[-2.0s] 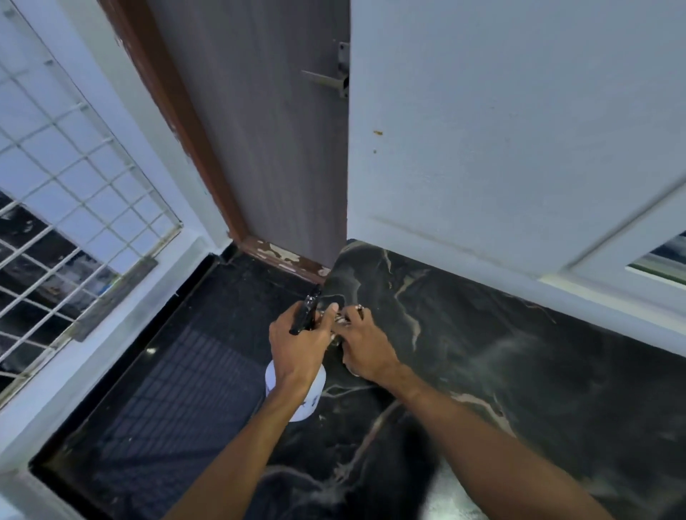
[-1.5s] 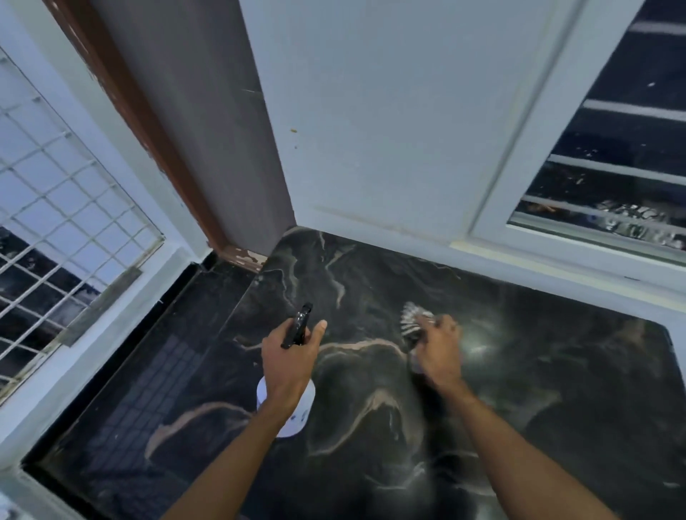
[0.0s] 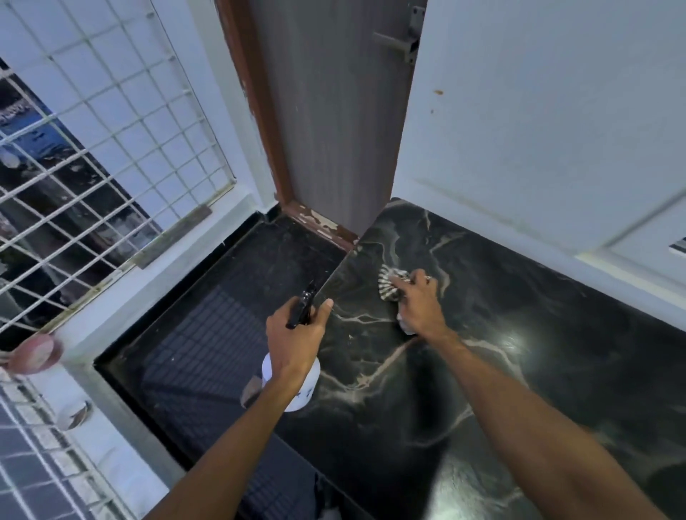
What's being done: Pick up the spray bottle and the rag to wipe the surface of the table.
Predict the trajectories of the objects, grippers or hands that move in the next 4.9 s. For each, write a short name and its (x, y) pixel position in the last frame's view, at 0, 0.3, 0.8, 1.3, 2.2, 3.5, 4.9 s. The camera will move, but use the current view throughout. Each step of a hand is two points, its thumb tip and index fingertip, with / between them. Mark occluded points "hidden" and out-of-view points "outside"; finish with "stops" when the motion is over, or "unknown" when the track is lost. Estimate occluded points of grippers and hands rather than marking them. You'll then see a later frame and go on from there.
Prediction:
white spray bottle with black nozzle: (293, 362) (304, 451) outside outside outside outside (640, 470)
black and white striped rag: (394, 287) (341, 444) (332, 392) (331, 400) outside (526, 468) (630, 422)
left hand: (329, 300)/(313, 327) (339, 369)/(334, 388) (296, 439)/(286, 479) (288, 441)/(273, 482) outside (555, 477)/(530, 501) outside/(659, 437)
right hand: (406, 302)/(389, 280) (319, 425)/(291, 393) (354, 403)/(324, 385) (350, 424)/(328, 394) outside (538, 512)/(526, 454) (654, 459)/(635, 412)

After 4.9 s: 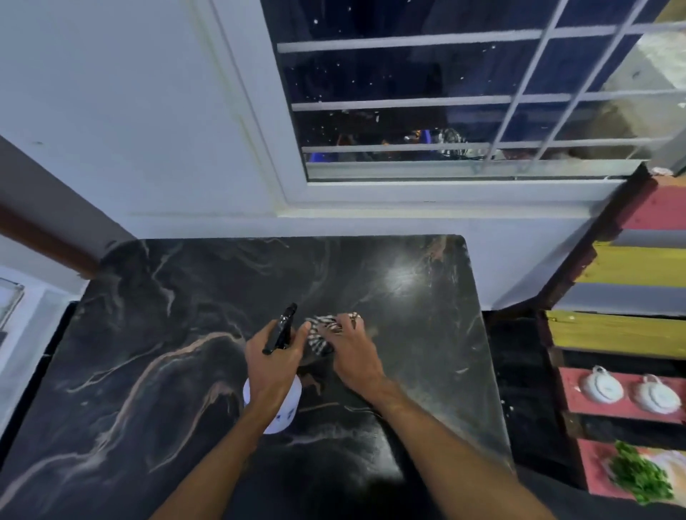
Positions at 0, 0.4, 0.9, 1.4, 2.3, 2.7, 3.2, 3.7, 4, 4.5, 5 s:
white spray bottle with black nozzle: (273, 384) (201, 349) (170, 328) (214, 333) (322, 343) (229, 410) (110, 502) outside outside outside outside
black and white striped rag: (323, 333) (270, 290) (324, 234) (301, 279) (448, 284) (344, 343) (253, 423) outside outside (570, 450) outside
left hand: (304, 324)/(289, 348) (224, 293)/(210, 317) (191, 276)/(179, 294) (243, 283)/(225, 303) (357, 287)/(341, 311) (257, 347)/(244, 377) (130, 438)/(117, 467) (230, 496)/outside (291, 507)/outside (489, 491)/outside outside
right hand: (347, 350)/(324, 324) (290, 306)/(271, 286) (328, 254)/(332, 231) (318, 299)/(303, 274) (463, 310)/(449, 280) (359, 369)/(343, 337) (270, 457)/(252, 417) outside/(293, 504) outside (589, 487)/(570, 436) outside

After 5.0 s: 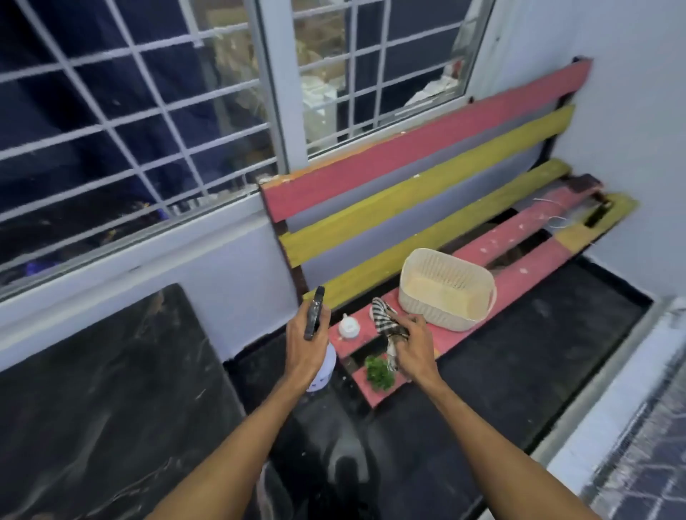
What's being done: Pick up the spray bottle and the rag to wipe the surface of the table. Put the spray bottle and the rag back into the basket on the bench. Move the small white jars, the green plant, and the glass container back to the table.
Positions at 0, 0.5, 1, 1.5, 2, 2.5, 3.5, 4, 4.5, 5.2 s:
white spray bottle with black nozzle: (317, 352) (421, 267) (429, 283) (424, 281) stops
black and white striped rag: (387, 324) (459, 280) (446, 294) (454, 296) stops
small white jar: (348, 328) (348, 328) (348, 328) (348, 328) (347, 327) (266, 335) outside outside stops
small white jar: (377, 310) (377, 310) (377, 310) (377, 310) (372, 313) (320, 311) (24, 430) (32, 428) stops
left hand: (326, 304)/(323, 319) (436, 240)/(425, 251) (440, 279)/(432, 269) (383, 272)/(382, 262) (360, 335)/(343, 323) (283, 341)/(268, 330) outside outside (123, 432)/(109, 402) (388, 401)/(361, 364)
right hand: (398, 339)/(387, 314) (467, 291)/(457, 276) (453, 305)/(446, 299) (437, 280)/(431, 276) (369, 321)/(374, 298) (308, 320)/(318, 304) (5, 460)/(19, 424) outside/(34, 402) (183, 391)/(202, 374) (414, 364)/(424, 356)

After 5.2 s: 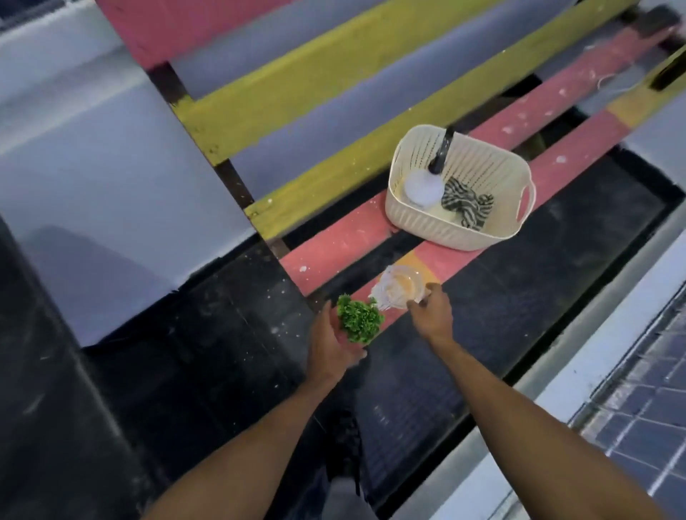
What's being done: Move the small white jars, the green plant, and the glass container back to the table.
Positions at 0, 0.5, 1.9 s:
small green plant: (359, 318) (359, 310) outside
clear glass container: (400, 287) (397, 286) outside
left hand: (372, 356)/(334, 305) (378, 328)/(349, 312) outside
right hand: (409, 303)/(424, 290) (417, 294)/(417, 288) outside

